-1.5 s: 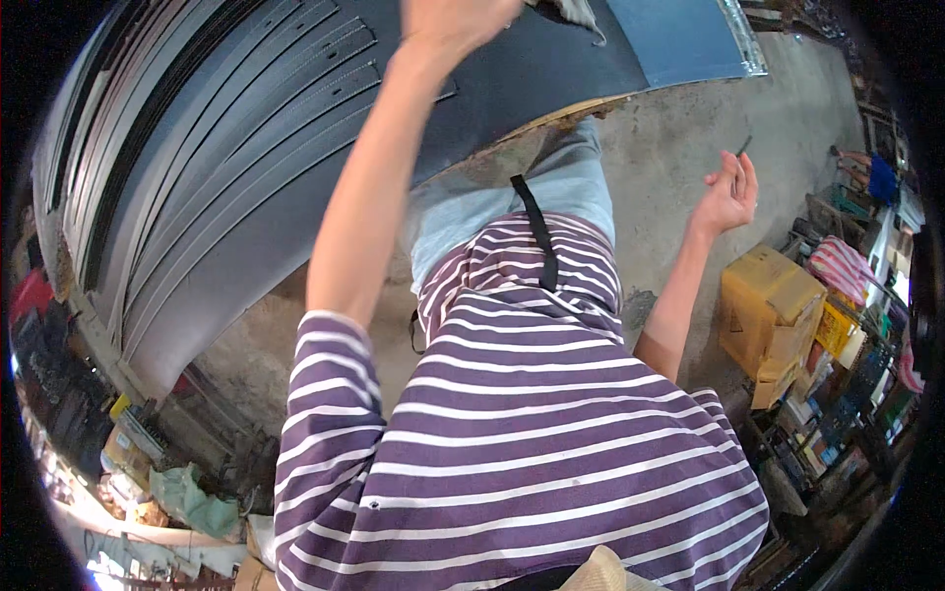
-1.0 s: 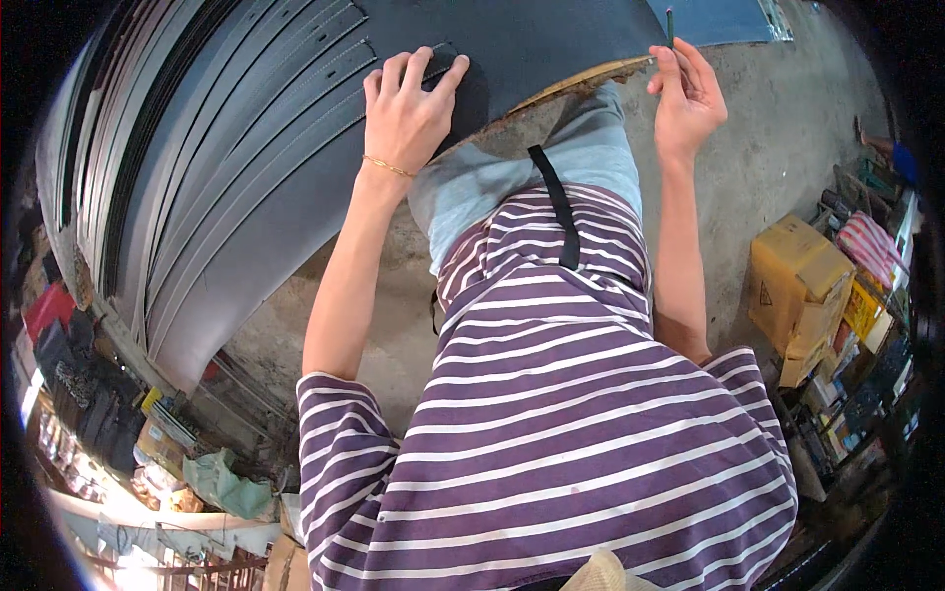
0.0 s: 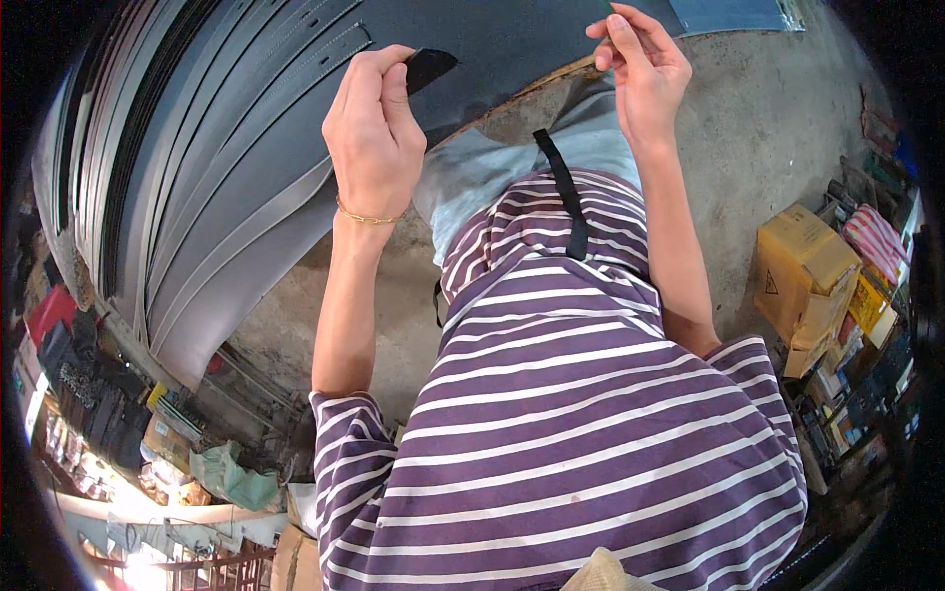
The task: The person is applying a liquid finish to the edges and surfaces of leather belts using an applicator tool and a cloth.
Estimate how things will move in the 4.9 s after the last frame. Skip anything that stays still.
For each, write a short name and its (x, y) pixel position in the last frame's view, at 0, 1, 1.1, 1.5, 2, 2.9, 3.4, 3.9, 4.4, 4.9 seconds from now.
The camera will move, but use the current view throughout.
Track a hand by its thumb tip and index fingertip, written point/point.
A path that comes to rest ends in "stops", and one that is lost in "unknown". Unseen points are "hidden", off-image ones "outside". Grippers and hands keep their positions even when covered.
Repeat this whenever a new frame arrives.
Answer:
black leather belt: (273, 208) (288, 223) (292, 219) (290, 218) (286, 219) (276, 222) (292, 177) (288, 176) (293, 169) (293, 167)
left hand: (399, 62)/(404, 48) (444, 96)/(459, 70) (446, 96)/(458, 74) (455, 96)/(461, 71) (449, 99)/(465, 70) (445, 93)/(444, 57) (462, 50)/(435, 46) (437, 55)/(431, 54) (457, 57)/(445, 55) (453, 67)/(446, 65)
right hand: (613, 19)/(607, 8) (613, 28)/(606, 18) (614, 29)/(607, 20) (588, 23)/(580, 14) (589, 24)/(581, 15) (592, 23)/(583, 15) (592, 22)/(584, 14) (561, 16)/(555, 9) (522, 4)/outside (512, 14)/(508, 7)

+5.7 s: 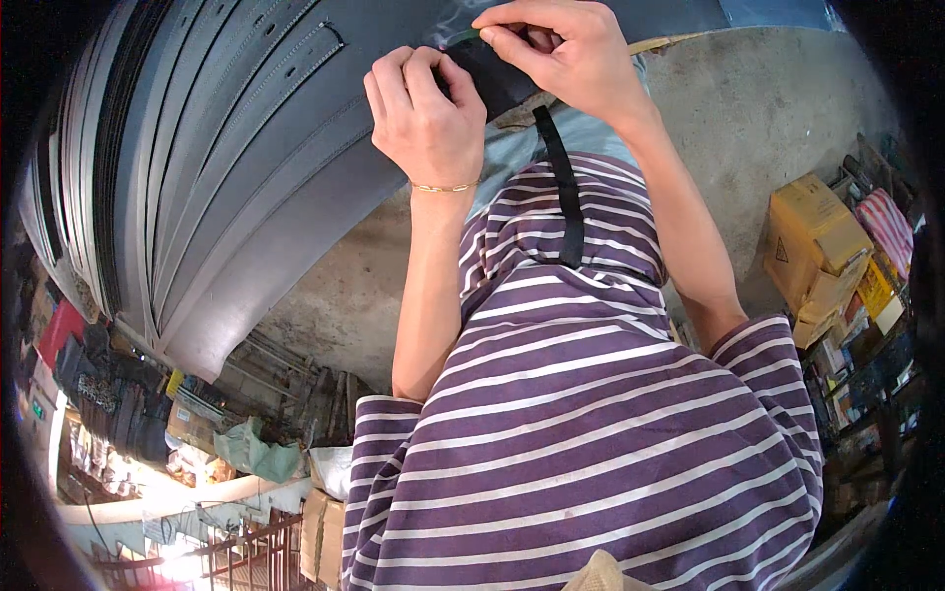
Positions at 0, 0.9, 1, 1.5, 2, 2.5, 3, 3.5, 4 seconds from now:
green smouldering stick: (470, 33) outside outside outside (674, 14) (671, 23) outside (615, 13) (689, 20)
grey cloth: hidden hidden hidden outside outside (296, 112) (328, 86) (268, 155) (371, 55)
left hand: (444, 57)/(435, 56) outside outside (445, 92)/(438, 38) (423, 77)/(406, 84) (210, 220)/(203, 232) (334, 123)/(304, 116) (277, 191)/(243, 188) (413, 79)/(378, 37)
right hand: (496, 31)/(491, 15) outside outside outside (688, 33)/(675, 12) (672, 30)/(676, 27) (682, 23)/(680, 12) (624, 47)/(626, 25) (684, 43)/(694, 31)

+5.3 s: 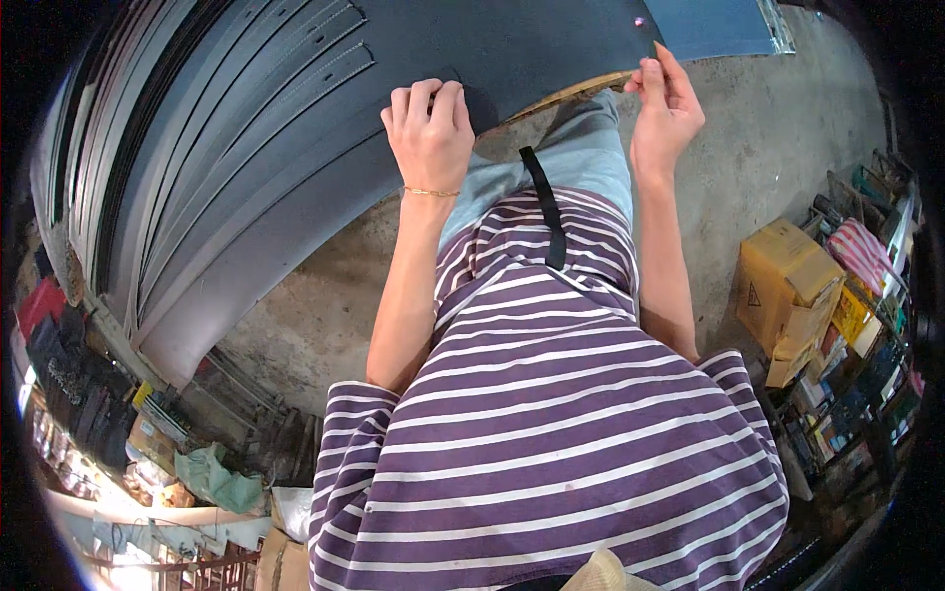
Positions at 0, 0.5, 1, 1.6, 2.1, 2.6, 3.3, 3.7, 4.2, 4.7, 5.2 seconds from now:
green smouldering stick: (645, 38) (498, 44) (490, 64) (480, 74) (483, 76) (479, 76) (475, 86) (474, 89) (472, 90) (496, 53) (481, 70)
black leather belt: (281, 195) (299, 181) (299, 181) (299, 181) (299, 181) (299, 181) (309, 185) (310, 182) (312, 179) (311, 174) (314, 169)
left hand: (461, 93)/(459, 86) (450, 102)/(448, 96) (459, 117)/(448, 106) (457, 111)/(447, 108) (465, 112)/(453, 111) (459, 111)/(449, 106) (453, 114)/(449, 106) (455, 113)/(450, 107) (455, 114)/(451, 107) (465, 101)/(446, 91) (446, 110)/(440, 106)
right hand: (649, 61)/(649, 43) (524, 61)/(520, 45) (514, 69)/(517, 67) (506, 78)/(507, 74) (512, 80)/(512, 71) (509, 79)/(508, 71) (505, 86)/(500, 72) (502, 87)/(497, 74) (500, 87)/(494, 75) (524, 61)/(520, 50) (515, 69)/(509, 59)

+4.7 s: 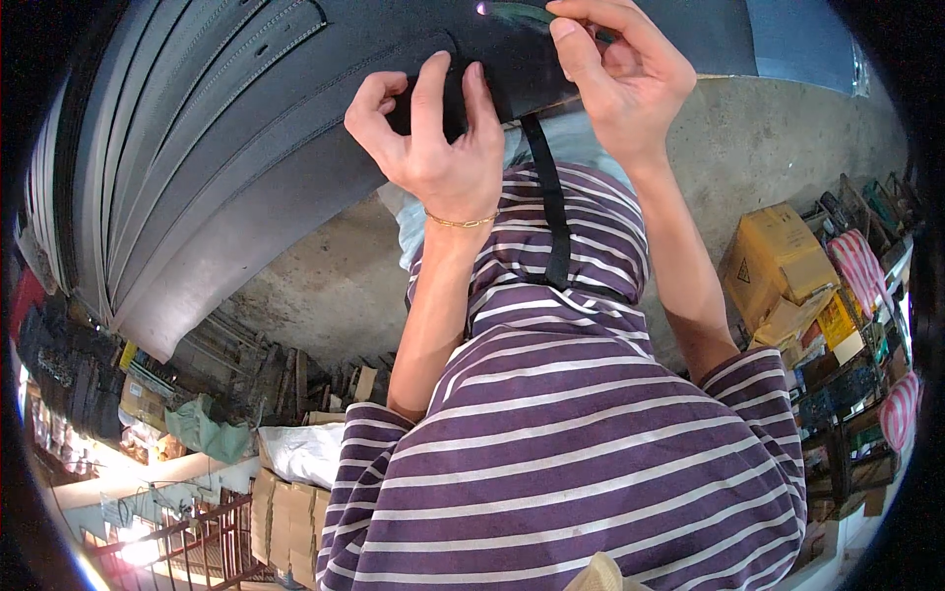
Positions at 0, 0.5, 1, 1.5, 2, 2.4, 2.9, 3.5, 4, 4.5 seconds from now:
green smouldering stick: (520, 10) (495, 32) (482, 55) (483, 48) (477, 53) (508, 1) outside outside (656, 35) (684, 34)
black leather belt: (263, 170) (266, 165) (262, 175) (262, 175) (260, 179) (213, 203) (179, 279) stops
left hand: (466, 68)/(439, 56) (438, 81)/(430, 77) (420, 107)/(413, 87) (424, 108)/(413, 85) (420, 105)/(407, 85) (404, 58)/(400, 44) unknown
right hand: (559, 26)/(556, 11) (544, 36)/(538, 23) (522, 53)/(518, 39) (520, 49)/(518, 37) (513, 51)/(513, 38) (540, 9)/outside outside outside (666, 59)/(692, 87) (680, 64)/(692, 52)

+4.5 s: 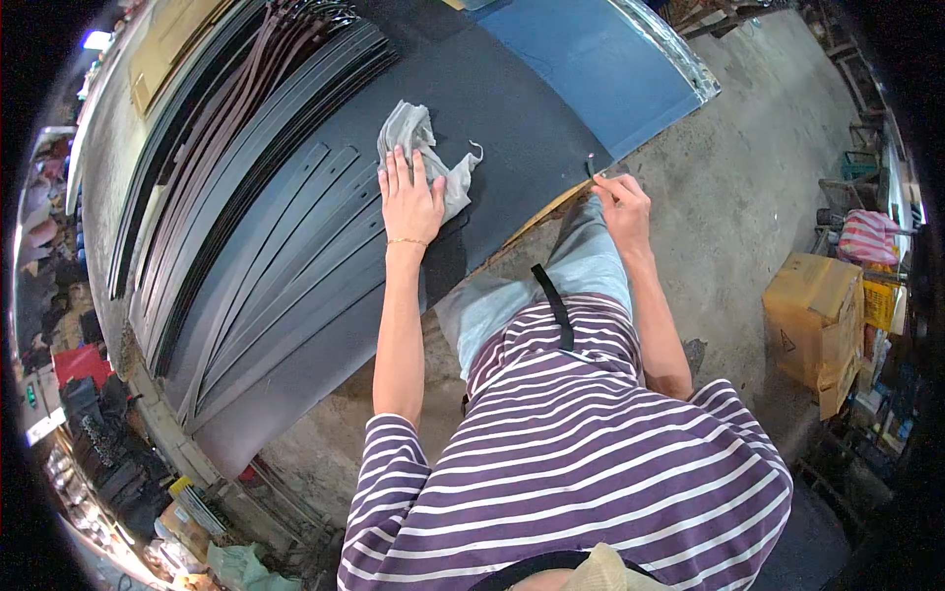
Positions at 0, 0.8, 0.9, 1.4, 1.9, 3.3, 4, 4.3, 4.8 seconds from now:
green smouldering stick: (591, 168) (702, 188) (694, 186) (545, 134) (512, 151) stops
grey cloth: (422, 157) (473, 79) (419, 131) (451, 200) (456, 201) (373, 180) stops
left hand: (446, 179)/(414, 148) (476, 54)/(460, 54) (445, 129)/(421, 126) (481, 244)/(473, 210) (476, 244)/(473, 218) (465, 237)/(471, 216) (463, 239)/(474, 215) (452, 239)/(453, 229) (470, 221)/(463, 208)
right hand: (598, 188)/(599, 176) (694, 199)/(701, 194) (687, 196)/(694, 191) (541, 155)/(546, 145) (513, 170)/(516, 159) stops

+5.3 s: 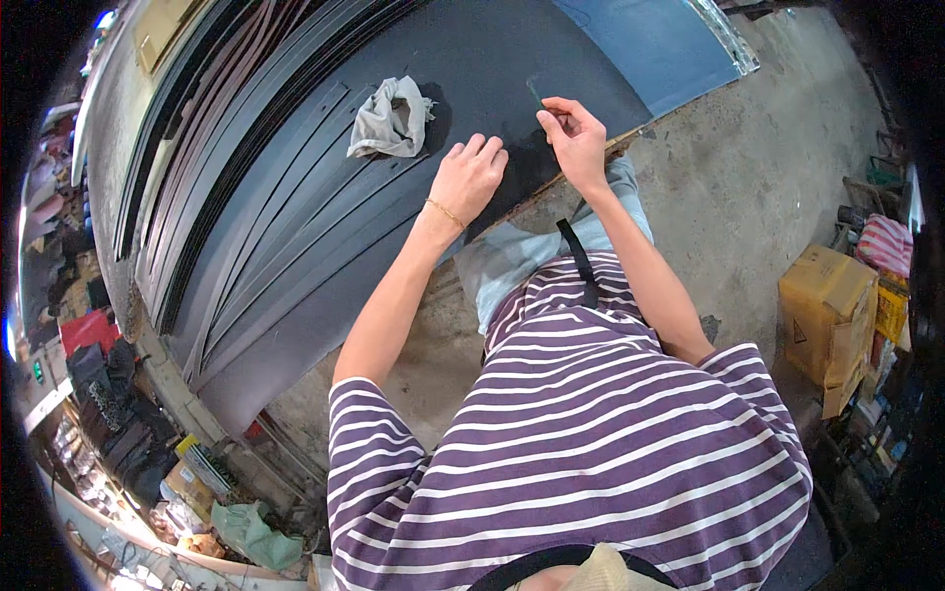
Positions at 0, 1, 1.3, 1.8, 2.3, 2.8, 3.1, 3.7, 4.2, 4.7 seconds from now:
green smouldering stick: (534, 95) (552, 88) (571, 74) (603, 72) (574, 76) stops
black leather belt: (340, 263) (300, 304) (309, 327) (325, 310) (356, 262) stops
left hand: (493, 168)/(501, 156) (479, 182)/(471, 165) (558, 199)/(550, 182) (558, 190)/(551, 185) (496, 163)/(510, 140) (495, 168)/(524, 135) (511, 176)/(545, 147) (506, 180)/(538, 149) (505, 180)/(534, 150) (527, 164)/(528, 150)
right hand: (541, 113)/(542, 102) (558, 103)/(559, 94) (579, 91)/(577, 80) (609, 93)/(601, 77) (586, 93)/(580, 83) stops

